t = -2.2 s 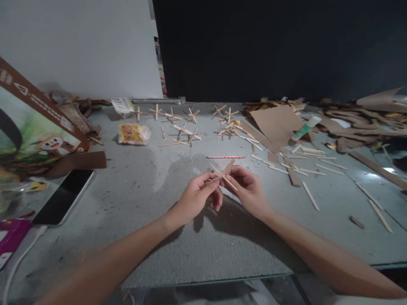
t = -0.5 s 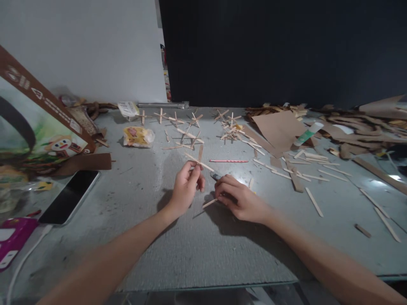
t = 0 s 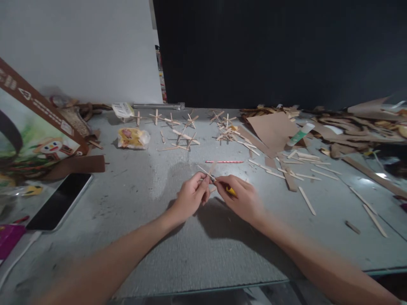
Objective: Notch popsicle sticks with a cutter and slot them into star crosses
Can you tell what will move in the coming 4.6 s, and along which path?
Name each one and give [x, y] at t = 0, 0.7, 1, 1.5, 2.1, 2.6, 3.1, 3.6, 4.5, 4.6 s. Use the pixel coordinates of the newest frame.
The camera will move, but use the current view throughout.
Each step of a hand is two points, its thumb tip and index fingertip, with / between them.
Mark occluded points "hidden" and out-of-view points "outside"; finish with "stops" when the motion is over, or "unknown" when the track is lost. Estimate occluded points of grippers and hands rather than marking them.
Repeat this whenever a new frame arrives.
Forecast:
yellow utility knife: [231, 191] [222, 180] [222, 180] [222, 180] [218, 176] [223, 175] [221, 177] [214, 176] [212, 171] [212, 171]
notched popsicle stick: [209, 175] [211, 172] [206, 177] [201, 169] [199, 165] [201, 168] [202, 175] [199, 176] stops
slotted popsicle stick: [207, 174] [205, 177] [202, 177] [201, 197] [196, 212] stops
left hand: [212, 177]/[210, 186] [211, 176]/[207, 186] [209, 173]/[203, 179] [206, 172]/[201, 178] [203, 169]/[198, 172] [199, 175]/[195, 183] [200, 179]/[206, 169] [201, 183]/[206, 174] [202, 185]/[206, 168] [202, 185]/[206, 168]
right hand: [217, 186]/[214, 185] [215, 194]/[203, 188] [213, 193]/[202, 188] [208, 203]/[202, 204] [218, 180]/[219, 179] [225, 177]/[223, 177] [221, 180]/[219, 183] [223, 180]/[211, 175] [218, 175]/[209, 171] [217, 175]/[210, 171]

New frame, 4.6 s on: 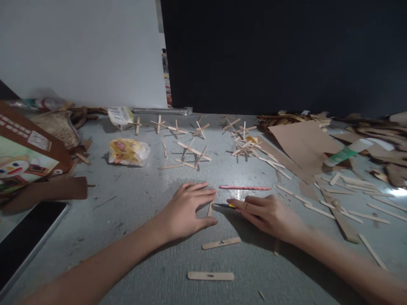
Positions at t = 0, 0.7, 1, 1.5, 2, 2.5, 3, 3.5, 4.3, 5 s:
left hand: [217, 222]/[221, 196] [216, 223]/[221, 201] [217, 224]/[221, 202] [216, 222]/[220, 202] [216, 222]/[220, 202] [216, 222]/[220, 201] [215, 221]/[219, 205] [216, 220]/[220, 201] stops
right hand: [240, 210]/[227, 201] [237, 211]/[238, 209] [244, 203]/[237, 206] [233, 212]/[239, 210] [232, 211]/[238, 212] [232, 211]/[238, 212] [243, 210]/[239, 211] [233, 213]/[238, 211] [234, 213]/[240, 213] [244, 212]/[240, 211]

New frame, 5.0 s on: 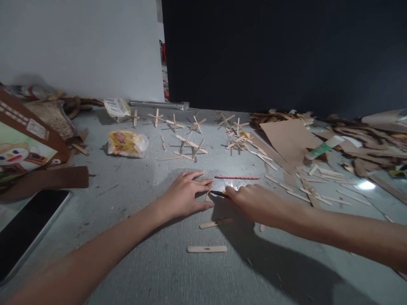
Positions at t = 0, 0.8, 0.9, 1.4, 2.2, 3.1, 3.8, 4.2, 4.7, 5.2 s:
left hand: [212, 205]/[215, 189] [217, 205]/[214, 192] [215, 206]/[215, 193] [220, 204]/[214, 192] [214, 201]/[212, 190] [211, 201]/[214, 187] [211, 201]/[214, 186] [211, 200]/[214, 180] [211, 200]/[215, 181] [211, 200]/[213, 183]
right hand: [236, 197]/[232, 198] [229, 202]/[233, 201] [229, 202]/[232, 201] [231, 203]/[233, 203] [228, 204]/[231, 204] [223, 197]/[228, 200] stops

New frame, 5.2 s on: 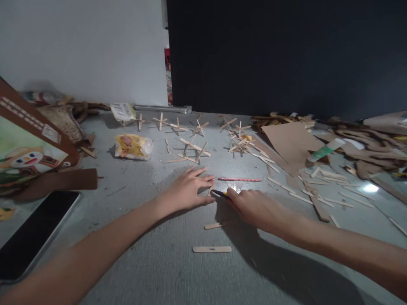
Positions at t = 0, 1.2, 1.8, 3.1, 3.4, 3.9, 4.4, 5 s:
yellow utility knife: [227, 195] [230, 206] [242, 195] [254, 216] [246, 216] [244, 220] [249, 229] [271, 219]
notched popsicle stick: [211, 191] [212, 193] [207, 190] [214, 186] [209, 183] [210, 185] [205, 180] [207, 173]
left hand: [215, 202]/[217, 185] [216, 203]/[217, 187] [213, 203]/[213, 179] [219, 197]/[213, 174] [212, 194]/[208, 172] [210, 196]/[211, 174] [212, 186]/[202, 164] [212, 173]/[208, 182]
right hand: [230, 200]/[233, 201] [231, 207]/[235, 208] [236, 200]/[239, 206] [236, 203]/[228, 200] [235, 213]/[224, 207] [232, 215]/[224, 216] [229, 219]/[222, 221] [235, 208]/[228, 203]

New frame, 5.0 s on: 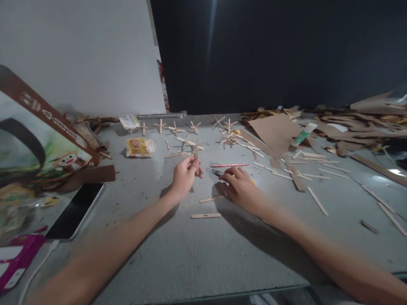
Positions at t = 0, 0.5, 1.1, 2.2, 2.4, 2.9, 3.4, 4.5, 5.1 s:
yellow utility knife: [233, 176] [246, 185] stops
notched popsicle stick: [196, 158] [193, 179] [188, 182] [212, 189] [217, 191] hidden hidden hidden hidden
slotted popsicle stick: [205, 215] [205, 215] [205, 215] [205, 215] [208, 217] [207, 186] [209, 186] stops
notched popsicle stick: [212, 199] [212, 199] [212, 200] [220, 194] [227, 186] [214, 191] [215, 193] [211, 187] [211, 180]
left hand: [200, 158]/[199, 167] [194, 181]/[196, 185] [184, 179]/[186, 181] [205, 207]/[202, 205] [196, 216]/[194, 218] [206, 193]/[210, 191] [205, 195]/[211, 188] [204, 195]/[213, 184] [206, 191]/[208, 188]
right hand: [223, 185]/[218, 183] [215, 201]/[214, 201] [218, 197]/[217, 200] [217, 194]/[215, 200] [224, 184]/[221, 188] [213, 191]/[216, 195] [212, 193]/[217, 199] [214, 192]/[218, 208] [213, 195]/[216, 209]

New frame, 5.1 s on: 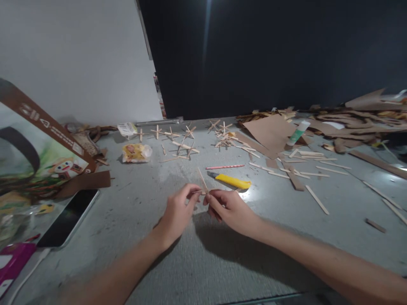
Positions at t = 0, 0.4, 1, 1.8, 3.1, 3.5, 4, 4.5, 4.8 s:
notched popsicle stick: hidden hidden [210, 194] [217, 177] [212, 184] [210, 184] [206, 188] [203, 192] [201, 201]
slotted popsicle stick: [203, 191] [202, 194] [190, 180] [196, 187] [201, 192] [198, 192] [200, 198] [194, 183] [198, 188]
notched popsicle stick: [204, 182] [205, 183] [197, 183] [192, 181] [199, 182] [195, 183] [197, 186] [189, 181] [189, 182]
left hand: [199, 194]/[202, 190] [210, 194]/[209, 196] [199, 188]/[198, 187] [199, 188]/[201, 190] [204, 191]/[206, 196] [204, 194]/[205, 194] [204, 198]/[209, 196] [199, 191]/[197, 187] [200, 189]/[200, 187]
right hand: [205, 197]/[209, 211] [206, 199]/[212, 212] [211, 195]/[210, 193] [219, 176]/[221, 181] [217, 183]/[213, 185] [215, 183]/[212, 185] [210, 189]/[206, 190] [209, 191]/[213, 194] [210, 197]/[206, 198]

